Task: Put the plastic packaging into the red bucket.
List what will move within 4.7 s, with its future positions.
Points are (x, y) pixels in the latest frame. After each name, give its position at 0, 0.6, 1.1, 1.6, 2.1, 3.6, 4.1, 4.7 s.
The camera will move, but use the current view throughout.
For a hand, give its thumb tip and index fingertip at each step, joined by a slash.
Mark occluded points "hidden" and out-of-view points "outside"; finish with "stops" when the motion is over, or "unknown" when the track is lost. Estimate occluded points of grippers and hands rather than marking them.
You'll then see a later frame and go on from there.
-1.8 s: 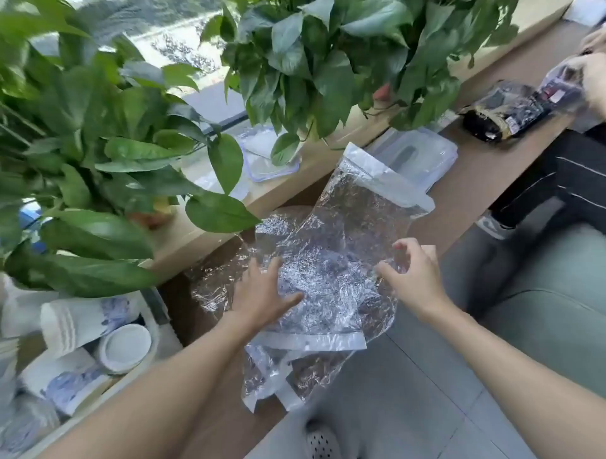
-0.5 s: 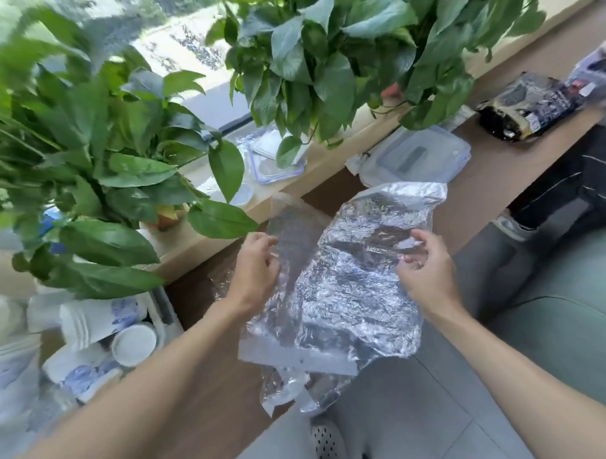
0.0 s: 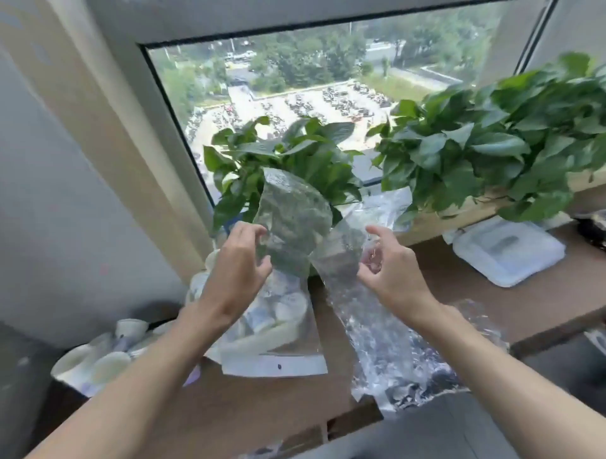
clear plastic bag with white hang tab: (282, 274) outside hidden hidden hidden outside outside outside
long clear plastic bag with white strip: (369, 289) (5, 358) outside hidden hidden outside outside outside
left hand: (262, 261)/(262, 237) outside unknown
right hand: (362, 268)/(363, 230) outside unknown

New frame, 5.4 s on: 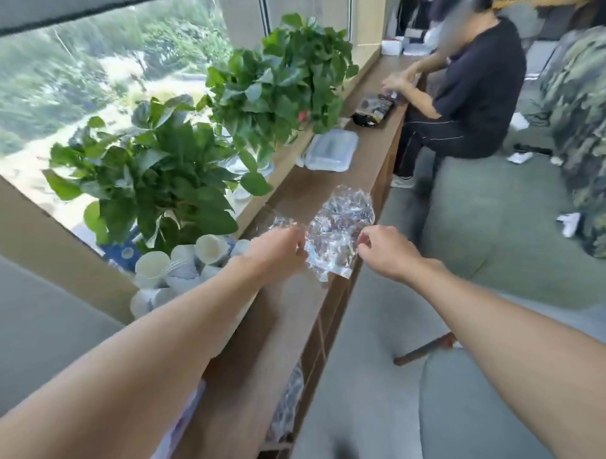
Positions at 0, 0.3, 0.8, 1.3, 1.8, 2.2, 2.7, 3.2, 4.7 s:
bunch of crumpled clear plastic packaging: (331, 232) (331, 232) (326, 237) (321, 242) (327, 254) (369, 293) outside outside outside
left hand: (297, 249)/(299, 253) (292, 229)/(294, 232) (323, 243)/(311, 225) (304, 251)/(305, 240) (310, 250)/(310, 229) (354, 273)/(359, 248) outside outside outside
right hand: (366, 241)/(360, 245) (337, 224)/(336, 228) (339, 228)/(345, 215) (341, 237)/(346, 214) (358, 242)/(354, 232) (433, 301)/(430, 295) outside unknown

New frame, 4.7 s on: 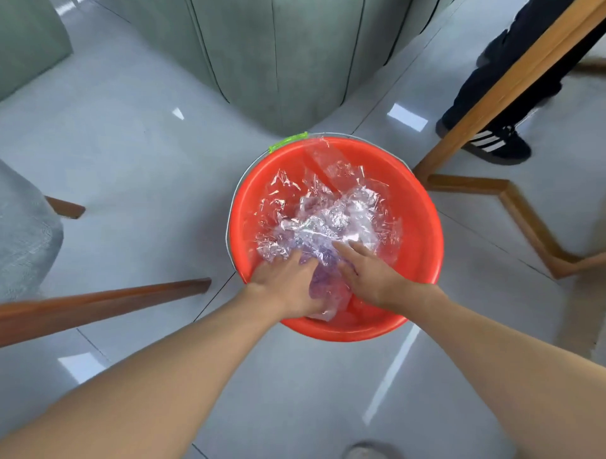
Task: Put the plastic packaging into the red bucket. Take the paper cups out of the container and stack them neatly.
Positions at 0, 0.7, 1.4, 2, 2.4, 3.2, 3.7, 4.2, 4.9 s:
bunch of crumpled clear plastic packaging: (327, 232) (279, 212) hidden hidden hidden hidden hidden hidden hidden
left hand: (335, 302)/(318, 263) (174, 126)/(162, 133) unknown
right hand: (338, 261)/(332, 238) (257, 166)/(260, 148) unknown

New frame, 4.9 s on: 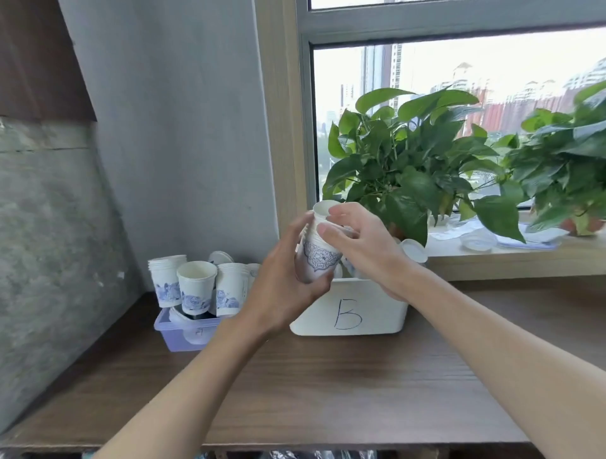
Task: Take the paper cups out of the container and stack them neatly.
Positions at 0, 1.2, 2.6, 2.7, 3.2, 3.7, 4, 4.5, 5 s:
paper cup stack with blue lace pattern: (319, 254) (297, 345) (302, 347) (305, 349) (307, 352) (307, 352) (308, 348) stops
few nested blue-flowered paper cups: hidden (300, 262) (331, 270) (327, 276) (319, 301) (313, 320) hidden hidden hidden
blue-flowered paper cup: (358, 256) (358, 256) (358, 256) (358, 256) (358, 256) (358, 256) (358, 256) (348, 251) (338, 243)
left hand: (332, 273)/(317, 215) (312, 343)/(282, 308) (318, 345)/(291, 310) (321, 349)/(293, 311) (322, 353)/(296, 311) (323, 353)/(294, 306) stops
right hand: (319, 222)/(325, 209) (300, 273)/(306, 236) (318, 295)/(345, 261) (315, 301)/(346, 255) (308, 316)/(329, 274) (313, 312)/(321, 294) (324, 295)/(329, 279) (338, 261)/(345, 225) (328, 251)/(337, 219)

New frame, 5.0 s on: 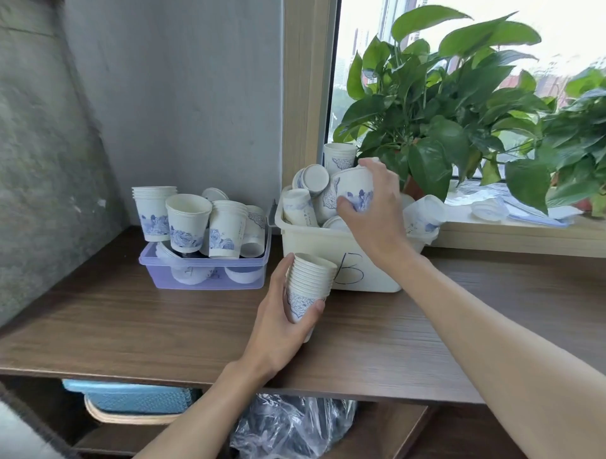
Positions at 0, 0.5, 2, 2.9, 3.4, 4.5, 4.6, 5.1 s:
paper cup stack with blue lace pattern: (307, 295) (268, 305) (184, 304) (192, 303) (190, 303) (190, 304) (190, 303) (191, 298)
blue-flowered paper cup: (355, 190) (286, 245) hidden hidden hidden hidden hidden hidden
blue-flowered paper cup: (187, 222) (187, 222) (178, 209) (194, 261) hidden hidden hidden hidden
short stack of blue-flowered paper cups: (227, 228) (227, 228) (227, 228) (227, 228) (224, 226) (216, 208) (212, 213) (207, 250)
left hand: (323, 301)/(295, 253) (283, 312)/(257, 269) (207, 298)/(161, 255) (213, 304)/(172, 261) stops
right hand: (343, 197)/(358, 161) (276, 242)/(296, 223) (196, 213)/(194, 211) (193, 247)/(190, 242) (206, 226)/(214, 198) (220, 193)/(222, 196) (215, 199)/(217, 200) (202, 221)/(201, 226)

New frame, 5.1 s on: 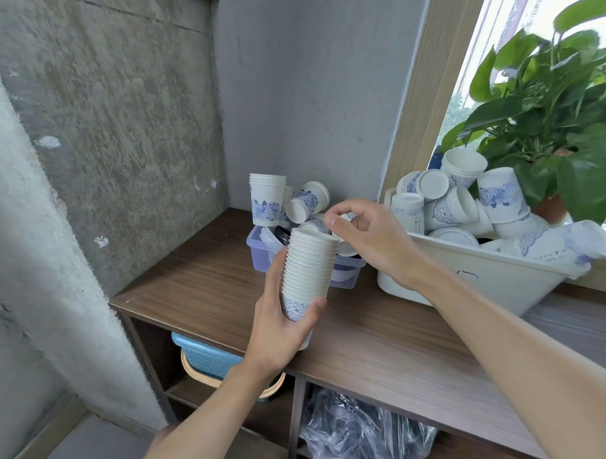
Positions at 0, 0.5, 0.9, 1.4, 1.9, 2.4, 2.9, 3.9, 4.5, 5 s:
paper cup stack with blue lace pattern: (305, 289) (304, 290) (249, 262) (245, 263) (249, 264) (251, 258) stops
short stack of blue-flowered paper cups: (267, 199) (267, 199) (267, 199) (263, 195) (278, 177) (261, 212) (259, 213) hidden hidden hidden
blue-flowered paper cup: (307, 202) (307, 202) (307, 202) (307, 202) (307, 202) (307, 202) (307, 202) (308, 190) (273, 193) (264, 203)
left hand: (325, 299)/(290, 247) (323, 298)/(289, 245) (270, 268)/(237, 234) (262, 274)/(233, 238) (268, 274)/(237, 236) (269, 277)/(240, 239) (271, 275)/(238, 234) (267, 281)/(241, 241) (271, 278)/(242, 237) (272, 277)/(241, 238)
right hand: (325, 214)/(322, 219) (312, 230)/(311, 221) (284, 199)/(287, 188) (264, 190)/(271, 184) (292, 168)/(301, 177) (274, 196)/(278, 203) (264, 200)/(266, 200) (294, 202)/(322, 161) (270, 203)/(275, 178) (266, 197)/(264, 192)

